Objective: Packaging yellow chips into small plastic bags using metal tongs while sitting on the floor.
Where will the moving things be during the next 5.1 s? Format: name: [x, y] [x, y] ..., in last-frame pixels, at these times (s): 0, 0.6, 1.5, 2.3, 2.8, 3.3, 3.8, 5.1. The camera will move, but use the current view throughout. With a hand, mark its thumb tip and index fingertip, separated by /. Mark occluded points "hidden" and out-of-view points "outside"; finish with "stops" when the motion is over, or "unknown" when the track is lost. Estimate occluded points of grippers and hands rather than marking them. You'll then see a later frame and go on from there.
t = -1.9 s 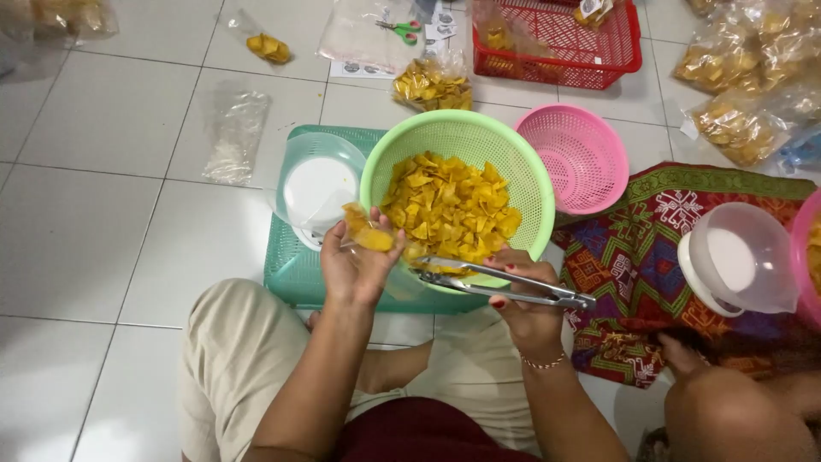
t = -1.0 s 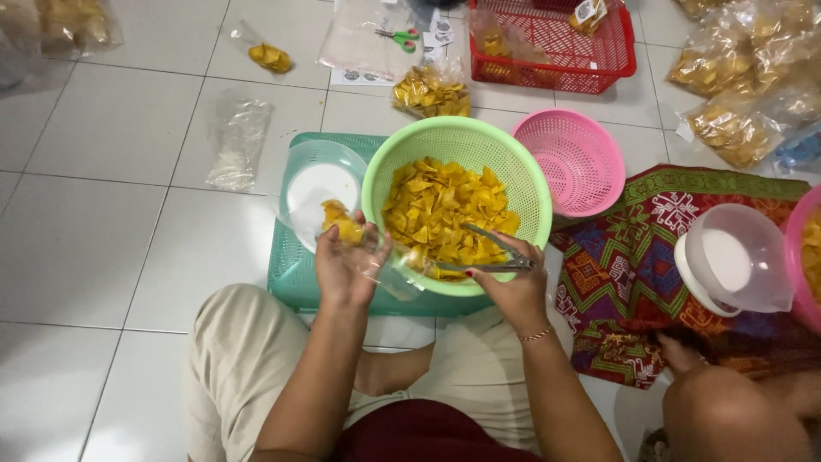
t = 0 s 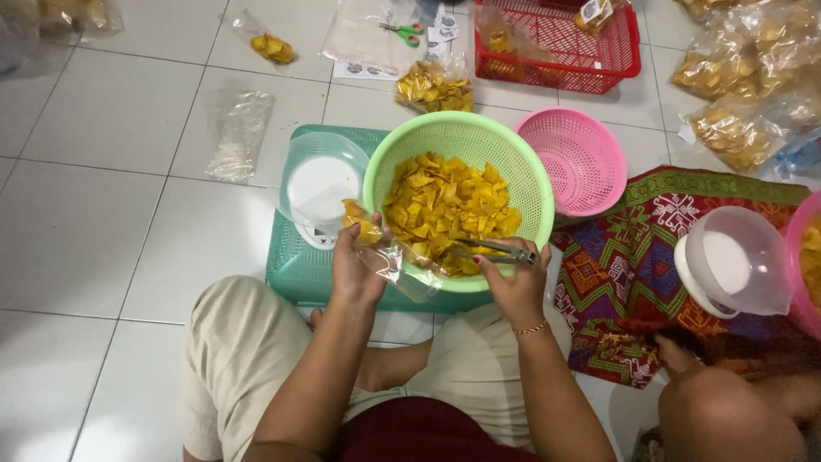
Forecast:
metal tongs: [494, 252] [519, 246] [518, 259] [490, 333] [466, 312] [460, 294] [474, 324] [522, 343]
small clear plastic bag with chips: [382, 246] [383, 247] [385, 246] [387, 248] [407, 243] [419, 230] [385, 230] [414, 255]
left hand: [355, 225]/[369, 215] [359, 226]/[373, 213] [360, 227]/[372, 214] [350, 219]/[374, 210] [392, 233]/[413, 224] [439, 264]/[428, 237] [388, 232]/[385, 210] [382, 227]/[413, 213]
right hand: [475, 258]/[493, 245] [500, 247]/[517, 243] [501, 261]/[514, 253] [468, 341]/[486, 328] [448, 315]/[462, 303] [445, 296]/[460, 290] [457, 347]/[491, 325] [495, 346]/[521, 336]

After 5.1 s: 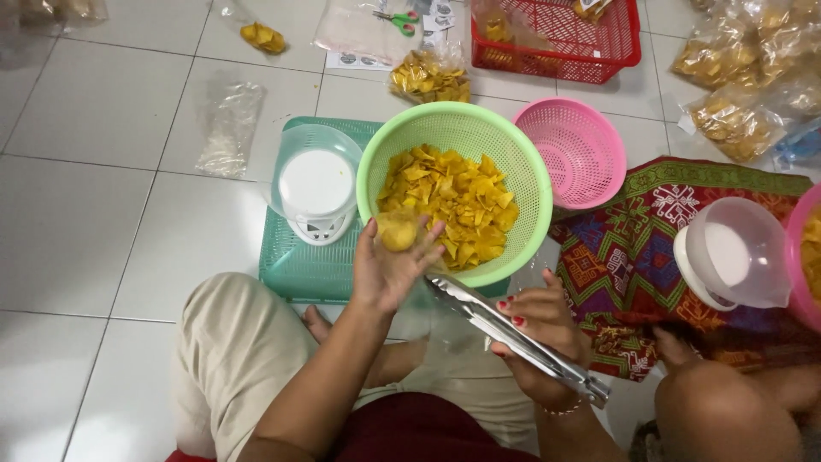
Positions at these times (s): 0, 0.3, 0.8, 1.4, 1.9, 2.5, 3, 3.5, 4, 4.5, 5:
metal tongs: [516, 339] [572, 345] [526, 365] [581, 357] [568, 262] [540, 235] [541, 234] [519, 221] [624, 309] [549, 348] [561, 262]
small clear plastic bag with chips: [408, 250] [396, 244] [368, 244] [362, 246] [357, 245] [353, 245] [351, 245] [350, 246] [374, 236] [396, 246] [374, 254]
left hand: [374, 222]/[407, 208] [356, 212]/[387, 194] [324, 214]/[341, 197] [313, 216]/[329, 200] [306, 211]/[324, 203] [306, 211]/[322, 206] [303, 214]/[317, 205] [300, 217]/[317, 209] [322, 208]/[334, 195] [347, 210]/[371, 198] [323, 212]/[343, 207]
right hand: [489, 343]/[515, 332] [551, 369]/[584, 334] [504, 378]/[534, 359] [553, 365]/[583, 346] [539, 275]/[561, 250] [521, 241]/[532, 233] [521, 237]/[535, 230] [499, 228]/[512, 218] [595, 313]/[627, 305] [524, 351]/[550, 347] [527, 273]/[554, 246]

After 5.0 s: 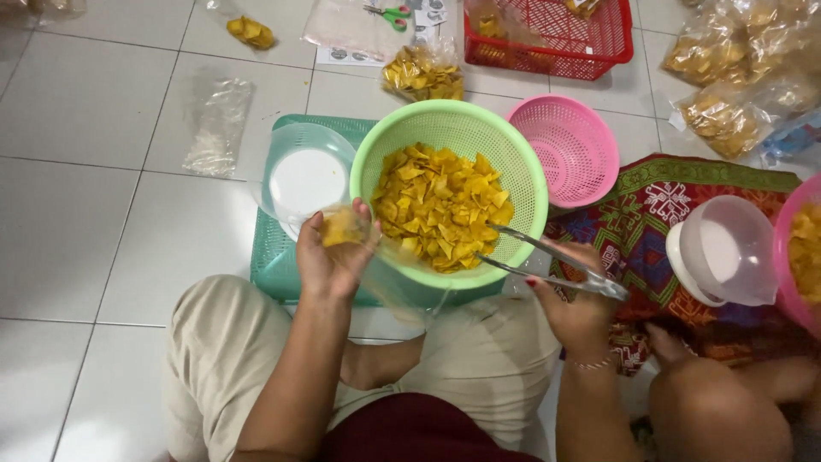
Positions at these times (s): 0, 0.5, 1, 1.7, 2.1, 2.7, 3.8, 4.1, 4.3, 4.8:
metal tongs: [557, 263] [475, 245] [497, 243] [456, 218] [491, 225] [494, 180] [527, 234] [501, 234] [517, 238] [506, 239]
small clear plastic bag with chips: [369, 254] [368, 256] [372, 255] [366, 258] [364, 256] [365, 257] [366, 257] [370, 259] [368, 258] [352, 254]
left hand: [318, 212]/[339, 206] [325, 217]/[343, 210] [327, 216]/[345, 208] [327, 218]/[344, 210] [324, 216]/[342, 208] [325, 217]/[345, 210] [323, 218]/[339, 211] [327, 218]/[343, 211] [322, 220]/[337, 211] [298, 222]/[312, 210]
right hand: [524, 274]/[551, 248] [462, 259]/[485, 226] [478, 250]/[493, 239] [443, 227]/[461, 206] [476, 232]/[489, 220] [479, 186]/[495, 173] [506, 239]/[521, 228] [488, 241]/[502, 229] [503, 240]/[515, 234] [490, 245]/[506, 232]

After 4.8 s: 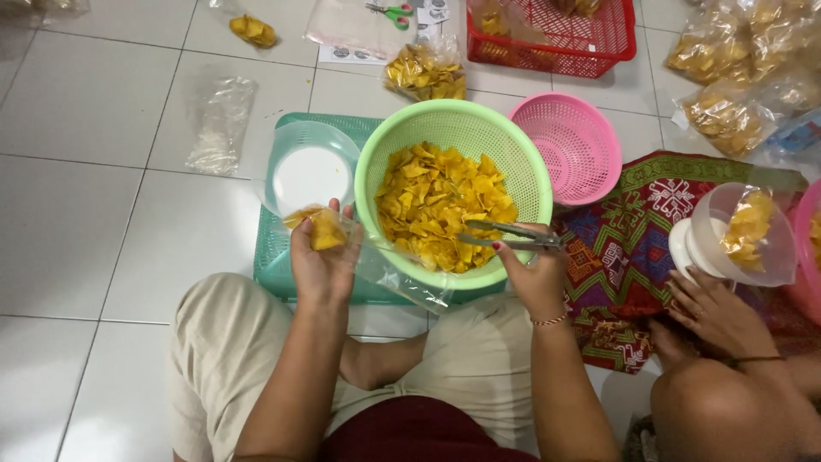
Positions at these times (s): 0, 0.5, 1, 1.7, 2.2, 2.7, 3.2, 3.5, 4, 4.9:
metal tongs: [511, 236] [516, 238] [537, 244] [534, 245] [540, 251] [561, 248] [603, 258] [609, 285] [567, 284] [514, 241]
small clear plastic bag with chips: [357, 252] [357, 251] [360, 253] [360, 255] [364, 251] [359, 245] [369, 246] [371, 246] [382, 252] [377, 251]
left hand: [303, 220]/[317, 207] [307, 218]/[320, 208] [311, 218]/[323, 208] [310, 220]/[324, 209] [312, 218]/[326, 206] [306, 218]/[323, 204] [318, 216]/[334, 206] [321, 216]/[338, 206] [328, 218]/[347, 207] [326, 221]/[344, 210]
right hand: [495, 243]/[511, 230] [502, 240]/[514, 234] [521, 245]/[533, 240] [519, 247]/[531, 240] [526, 252]/[539, 246] [551, 249]/[561, 245] [618, 267]/[621, 252] [616, 303]/[620, 270] [560, 300]/[575, 268] [496, 247]/[514, 234]

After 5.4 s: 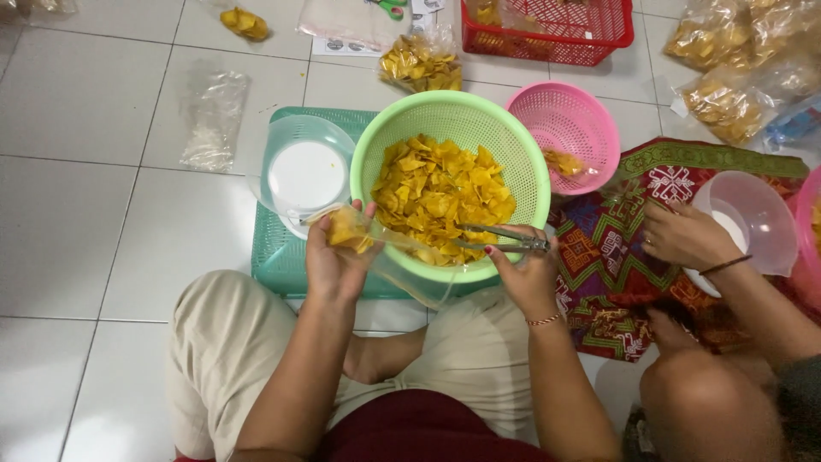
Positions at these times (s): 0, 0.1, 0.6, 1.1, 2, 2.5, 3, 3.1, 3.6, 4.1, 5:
metal tongs: [504, 240] [500, 240] [576, 250] [543, 295] [581, 266] [571, 257] [533, 252] [530, 254] [527, 260] [490, 233] [368, 278]
small clear plastic bag with chips: [375, 248] [375, 247] [377, 247] [381, 249] [328, 189] [301, 186] stops
left hand: [323, 218]/[339, 207] [323, 217]/[341, 206] [325, 217]/[342, 204] [327, 217]/[341, 208] [294, 171]/[319, 167] [296, 230]/[322, 233] [349, 271]/[293, 226] [337, 260]/[290, 215] [311, 306]/[273, 283] [387, 322]/[391, 310] [382, 316]/[383, 312]
right hand: [485, 247]/[499, 231] [479, 246]/[494, 234] [566, 260]/[579, 242] [523, 315]/[549, 287] [584, 294]/[596, 254] [580, 283]/[585, 245] [525, 269]/[548, 237] [520, 271]/[546, 238] [505, 258]/[524, 249] [474, 236]/[491, 228] [349, 290]/[361, 268]

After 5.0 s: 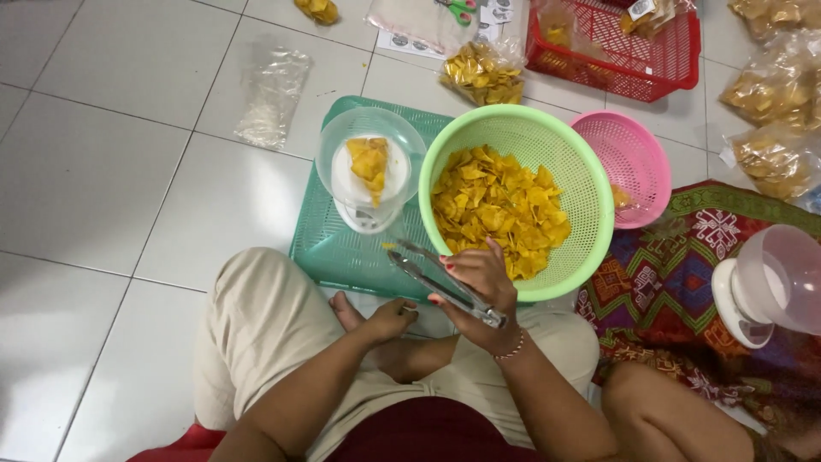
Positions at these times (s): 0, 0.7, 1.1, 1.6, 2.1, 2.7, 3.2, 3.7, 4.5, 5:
metal tongs: [449, 284] [538, 238] [544, 238] [579, 243] [546, 243] [491, 276] [499, 268] [527, 258] [538, 252] [503, 286]
right hand: [427, 292]/[445, 273] [519, 253]/[550, 218] [528, 240]/[543, 228] [561, 250]/[579, 239] [532, 249]/[549, 237] [478, 293]/[488, 264] [479, 279]/[500, 257] [510, 268]/[531, 246] [522, 254]/[534, 242] [485, 295]/[498, 275]

